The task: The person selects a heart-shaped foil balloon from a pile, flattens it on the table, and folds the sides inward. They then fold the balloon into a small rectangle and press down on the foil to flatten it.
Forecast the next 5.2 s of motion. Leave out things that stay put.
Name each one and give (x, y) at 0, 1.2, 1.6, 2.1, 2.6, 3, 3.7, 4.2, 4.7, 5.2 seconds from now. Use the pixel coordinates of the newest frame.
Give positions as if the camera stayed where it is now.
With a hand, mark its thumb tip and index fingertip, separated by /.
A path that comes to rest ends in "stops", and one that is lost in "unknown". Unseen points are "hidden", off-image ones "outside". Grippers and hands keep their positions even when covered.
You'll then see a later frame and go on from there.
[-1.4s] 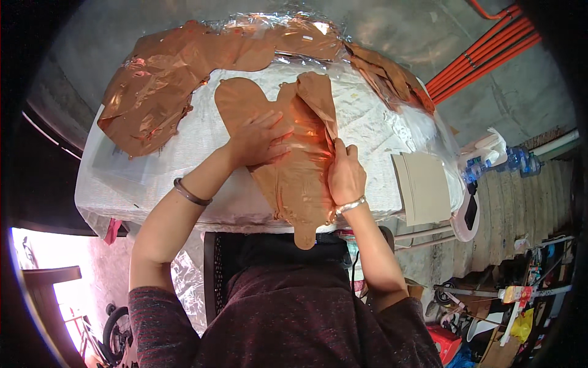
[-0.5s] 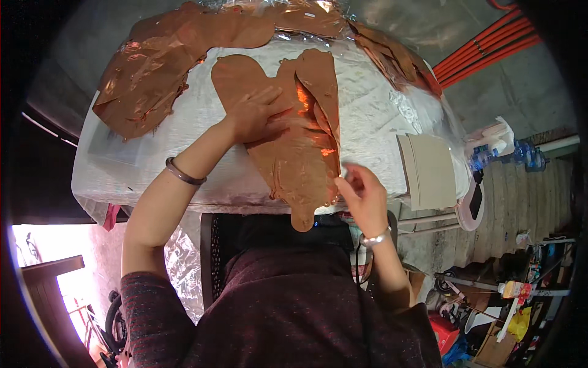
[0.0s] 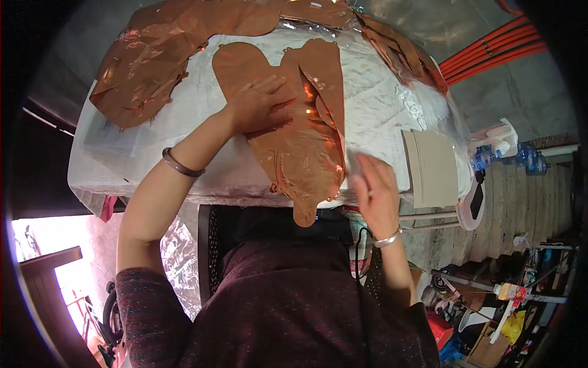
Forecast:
copper heart-shaped foil balloon: (298, 121) (296, 118) (292, 116) (297, 116) (300, 119) (291, 118) (291, 116) (290, 120) (289, 121) (282, 119)
left hand: (287, 119)/(291, 95) (284, 121)/(290, 98) (281, 109)/(285, 88) (326, 187)/(341, 146) (330, 257)/(345, 207) (332, 163)/(335, 138) (337, 171)/(335, 142) (336, 167)/(335, 140) (333, 185)/(338, 164) (256, 207)/(262, 187)
right hand: (356, 179)/(361, 156) (316, 89)/(330, 70) (314, 88)/(327, 68) (309, 89)/(324, 66) (310, 85)/(325, 64) (309, 88)/(324, 67) (316, 75)/(326, 57) (319, 76)/(326, 58) (312, 91)/(319, 70) (310, 89)/(317, 69)

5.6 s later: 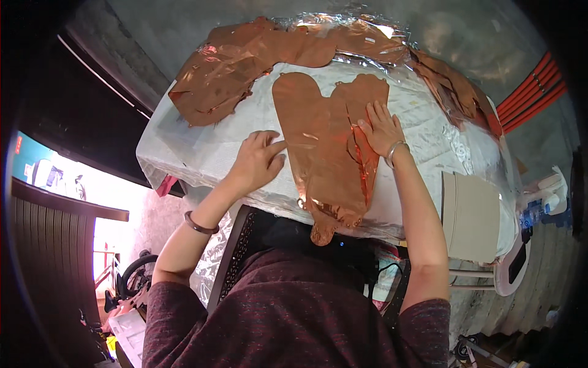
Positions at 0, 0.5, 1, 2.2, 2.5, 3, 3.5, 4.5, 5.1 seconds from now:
copper heart-shaped foil balloon: (333, 147) (341, 147) (345, 147) (346, 147) (347, 147) (352, 148) (350, 149) (339, 147) (346, 148)
left hand: (278, 157)/(284, 143) (312, 107)/(307, 92) (338, 126)/(337, 111) (332, 108)/(331, 105) (338, 118)/(344, 108) (338, 118)/(343, 106) (341, 116)/(347, 107) (301, 183)/(303, 162) (314, 138)/(316, 120)

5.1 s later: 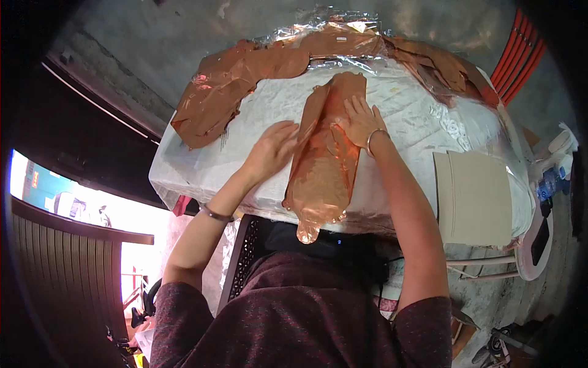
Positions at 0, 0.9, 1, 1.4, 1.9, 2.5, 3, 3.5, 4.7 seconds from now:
copper heart-shaped foil balloon: (329, 147) (330, 148) (334, 147) (338, 147) (343, 148) (343, 149) (346, 147) (344, 149) (338, 146)
left hand: (296, 142)/(296, 125) (303, 152)/(302, 132) (308, 148)/(308, 131) (309, 117)/(311, 107) (313, 117)/(316, 104) (313, 117)/(315, 108) (316, 112)/(317, 109) (312, 117)/(315, 105) (315, 136)/(322, 115)

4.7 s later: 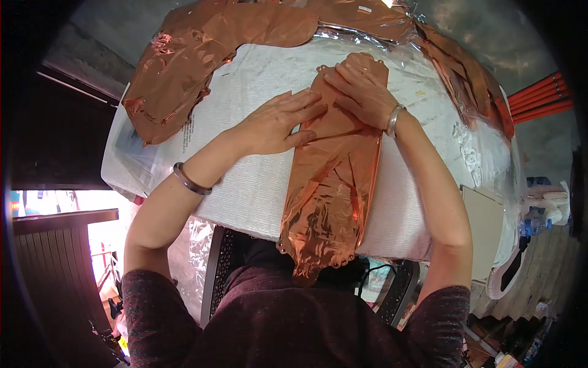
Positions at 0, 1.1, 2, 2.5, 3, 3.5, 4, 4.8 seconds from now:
left hand: (311, 135)/(323, 107) (253, 235)/(281, 231) (304, 136)/(306, 97) (305, 124)/(312, 97) (303, 129)/(316, 111) (266, 224)/(290, 216) (282, 166)/(295, 155) (301, 117)/(315, 96)
right hand: (338, 98)/(328, 76) (335, 106)/(327, 76) (352, 78)/(347, 58) (347, 89)/(339, 65) (332, 109)/(319, 82) (330, 110)/(319, 82) (331, 112)/(319, 85) (380, 109)/(379, 91)

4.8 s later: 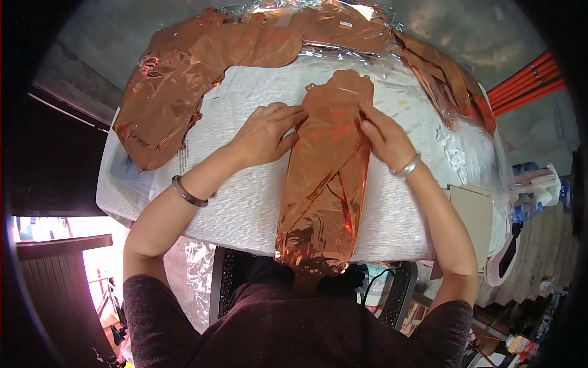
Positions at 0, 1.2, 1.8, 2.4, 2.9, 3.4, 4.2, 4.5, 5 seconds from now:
left hand: (293, 136)/(305, 115) (336, 152)/(359, 130) (336, 153)/(357, 130) (339, 158)/(361, 117) (319, 140)/(331, 95) (295, 140)/(310, 115) (297, 137)/(311, 115) (296, 137)/(310, 114) (288, 161)/(311, 145)
right hand: (367, 122)/(365, 105) (370, 183)/(366, 154) (351, 299)/(346, 253) (365, 159)/(367, 128) unknown

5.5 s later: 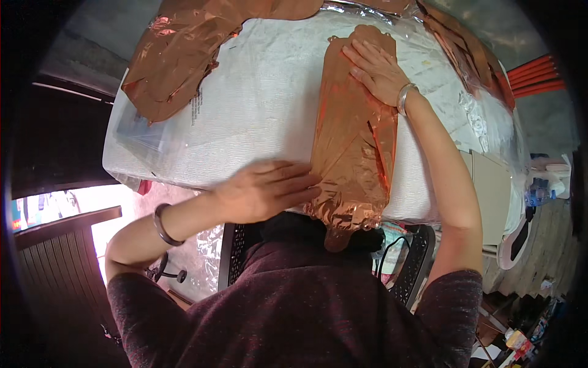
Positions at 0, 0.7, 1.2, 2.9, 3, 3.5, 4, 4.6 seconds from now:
copper heart-shaped foil balloon: (356, 123) (355, 119) (360, 119) (364, 72) (366, 72) (362, 69) stops
left hand: (295, 208)/(316, 192) (310, 147)/(346, 133) (316, 144)/(349, 129) (337, 80)/(335, 89) (339, 79)/(337, 88) (336, 71)/(334, 81) (338, 69)/(334, 80) (354, 97)/(363, 75)

